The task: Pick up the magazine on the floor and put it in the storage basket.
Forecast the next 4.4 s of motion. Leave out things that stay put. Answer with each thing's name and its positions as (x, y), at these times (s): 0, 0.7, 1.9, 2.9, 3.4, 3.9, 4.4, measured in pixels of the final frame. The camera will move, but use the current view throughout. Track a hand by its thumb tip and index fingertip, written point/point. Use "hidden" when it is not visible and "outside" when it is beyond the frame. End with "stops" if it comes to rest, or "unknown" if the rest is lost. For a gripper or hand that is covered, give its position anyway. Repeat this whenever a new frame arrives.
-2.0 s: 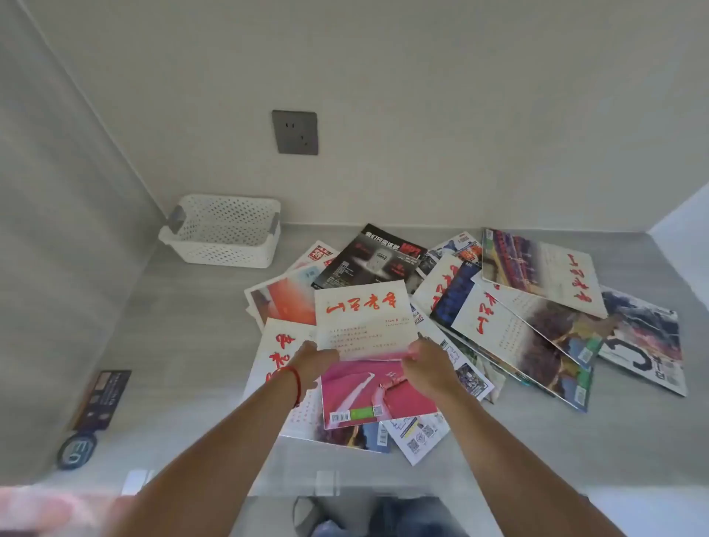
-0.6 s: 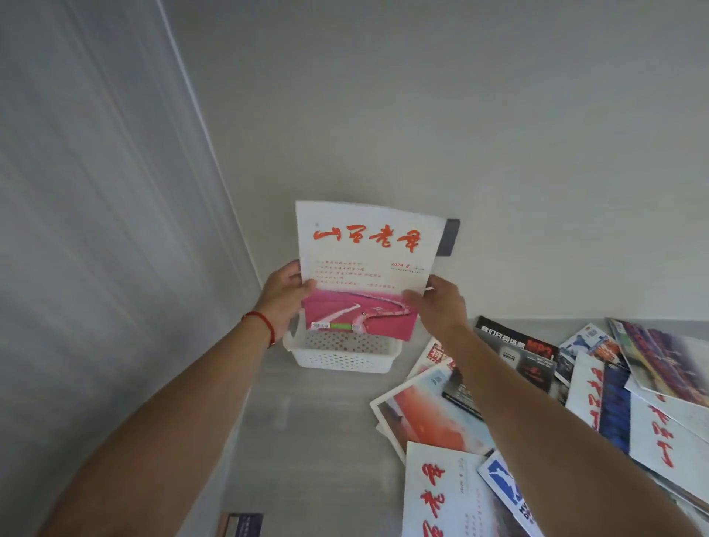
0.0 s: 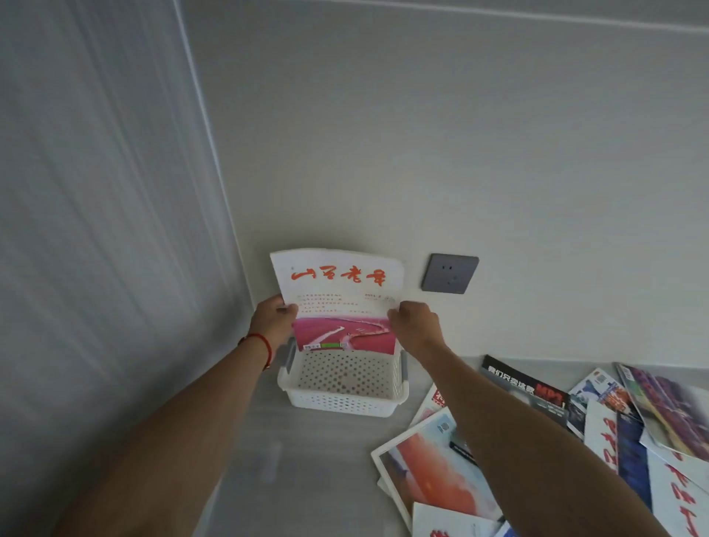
white NBA magazine with blue title: hidden hidden outside (513, 523) (375, 345) (352, 317) (350, 318)
left hand: (294, 309)/(302, 305) (304, 293)/(304, 307) outside/(517, 522) (437, 498)/(437, 477) (323, 339)/(325, 324) (303, 308)/(306, 309) (302, 308)/(299, 310)
right hand: (399, 315)/(394, 328) (399, 311)/(404, 302) outside/(648, 535) (553, 489)/(537, 453) (434, 352)/(429, 355) (410, 322)/(404, 330) (402, 323)/(397, 334)

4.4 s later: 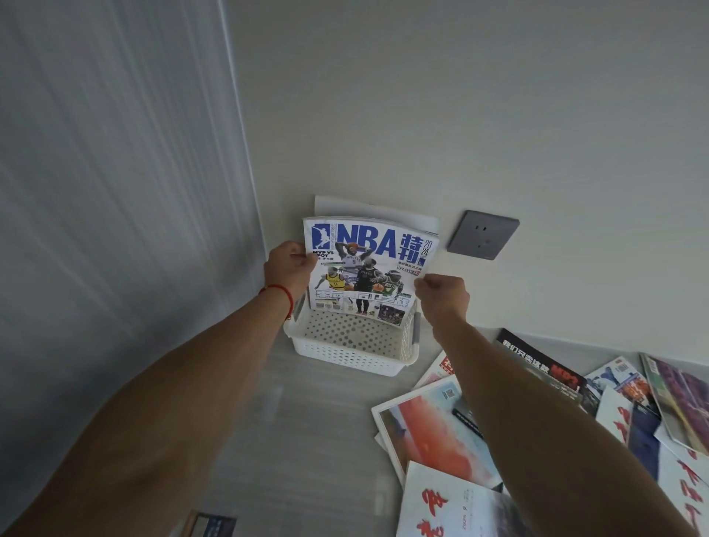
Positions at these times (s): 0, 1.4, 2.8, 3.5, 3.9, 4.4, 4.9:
white magazine with autumn forest cover: (460, 507) outside (397, 290) (377, 260) (365, 268) (367, 263) (352, 265)
left hand: (315, 256)/(312, 258) (433, 527)/(443, 473) (324, 296)/(331, 287) (316, 261)/(323, 256) (313, 260)/(319, 267) (305, 267)/(300, 269) (454, 430)/(462, 415)
right hand: (420, 284)/(414, 295) outside/(503, 495) (463, 319)/(457, 321) (436, 262)/(433, 266) (417, 286)/(415, 276) (417, 307)/(428, 283) (547, 458)/(531, 438)

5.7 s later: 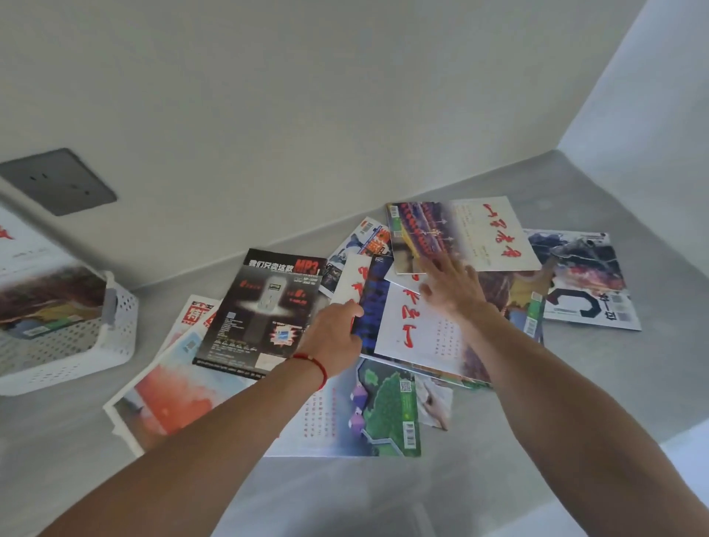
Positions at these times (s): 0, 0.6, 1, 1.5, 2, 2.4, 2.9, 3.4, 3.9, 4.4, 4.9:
white magazine with purple night street cover: (463, 235) (424, 361) (375, 407) (67, 398) outside outside outside stops
white magazine with autumn forest cover: (504, 293) (504, 293) (504, 293) (504, 293) (504, 293) (504, 293) (504, 293) (504, 293) (504, 293) (469, 279) (361, 390)
left hand: (349, 332)/(360, 310) (380, 366)/(360, 337) (333, 395)/(322, 382) outside outside outside outside outside (233, 427)/(253, 406) (306, 409)/(322, 390) (323, 423)/(304, 406)
right hand: (420, 286)/(423, 253) (453, 364)/(469, 346) (420, 367)/(429, 361) (143, 353)/(146, 349) outside (48, 269)/(53, 267) (55, 278)/(51, 257) (147, 323)/(139, 323) (395, 362)/(401, 328) (432, 329)/(449, 303) (386, 379)/(400, 343)

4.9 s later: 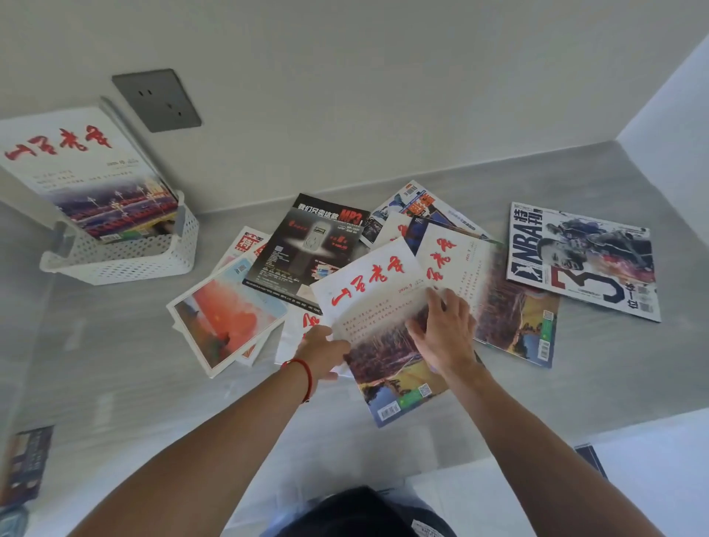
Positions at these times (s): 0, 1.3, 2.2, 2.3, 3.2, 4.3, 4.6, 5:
white magazine with autumn forest cover: (385, 330) (110, 151) (163, 188) (160, 185) (93, 180) stops
white magazine with autumn forest cover: (493, 293) (493, 293) (493, 293) (493, 293) (484, 292) (400, 349) (319, 312) (112, 216)
left hand: (350, 348)/(335, 333) outside (37, 198)/(39, 194) (39, 204)/(36, 194) (335, 328)/(342, 312) (355, 343)/(354, 321) (266, 307)/(267, 286) (32, 228)/(19, 215)
right hand: (411, 322)/(428, 294) (88, 135)/(70, 142) (133, 179)/(149, 167) (130, 183)/(149, 164) (404, 316)/(429, 286) (415, 325)/(451, 306) (361, 304)/(365, 315) (165, 219)/(166, 232)

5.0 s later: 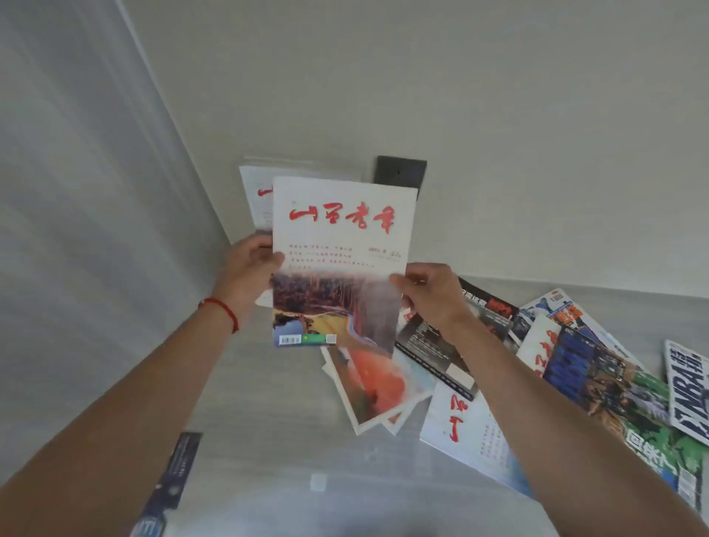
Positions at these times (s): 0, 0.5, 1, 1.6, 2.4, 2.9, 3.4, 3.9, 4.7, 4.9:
white magazine with autumn forest cover: (340, 264) (295, 220) (303, 221) (293, 215) (293, 215) (293, 215) (293, 215) (293, 215) (293, 215) hidden
dark blue and green NBA magazine: (620, 404) (620, 404) (620, 404) (620, 404) (567, 418) (486, 434) (493, 434) (342, 283) (290, 203) (301, 226)
left hand: (283, 259)/(287, 248) (246, 218)/(244, 211) (256, 217)/(250, 218) (285, 269)/(290, 252) (499, 433)/(504, 429) (466, 428)/(431, 409) (471, 428)/(495, 397) (283, 284)/(294, 267) (232, 217)/(240, 209) (252, 233)/(256, 221)
right hand: (394, 281)/(395, 294) (348, 229)/(344, 243) (347, 233)/(354, 231) (442, 310)/(443, 293) (537, 438)/(528, 405) (535, 432)/(548, 407) (540, 438)/(541, 452) (393, 288)/(401, 304) (344, 215)/(336, 221) (346, 233)/(344, 245)

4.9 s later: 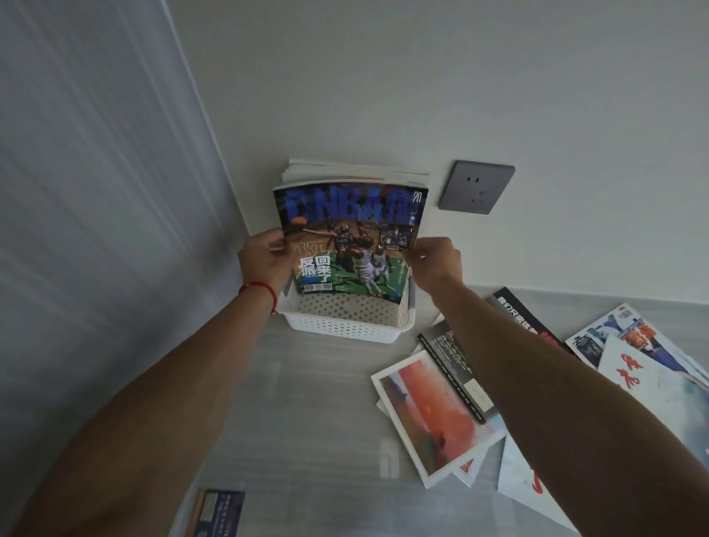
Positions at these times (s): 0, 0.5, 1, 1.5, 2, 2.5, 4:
white magazine with green landscape cover: (659, 399) (659, 399) (659, 399) (650, 459) (610, 477) (595, 497) (357, 244)
left hand: (293, 249)/(299, 235) (295, 253)/(289, 246) (422, 423)/(435, 409) (577, 510)/(564, 480) outside/(575, 478) (560, 493)/(567, 454) (299, 249)/(293, 245)
right hand: (404, 249)/(405, 264) (413, 275)/(419, 254) (566, 418)/(580, 395) (606, 505)/(625, 461) (645, 478)/(667, 449) (652, 504)/(642, 515) (411, 259)/(406, 267)

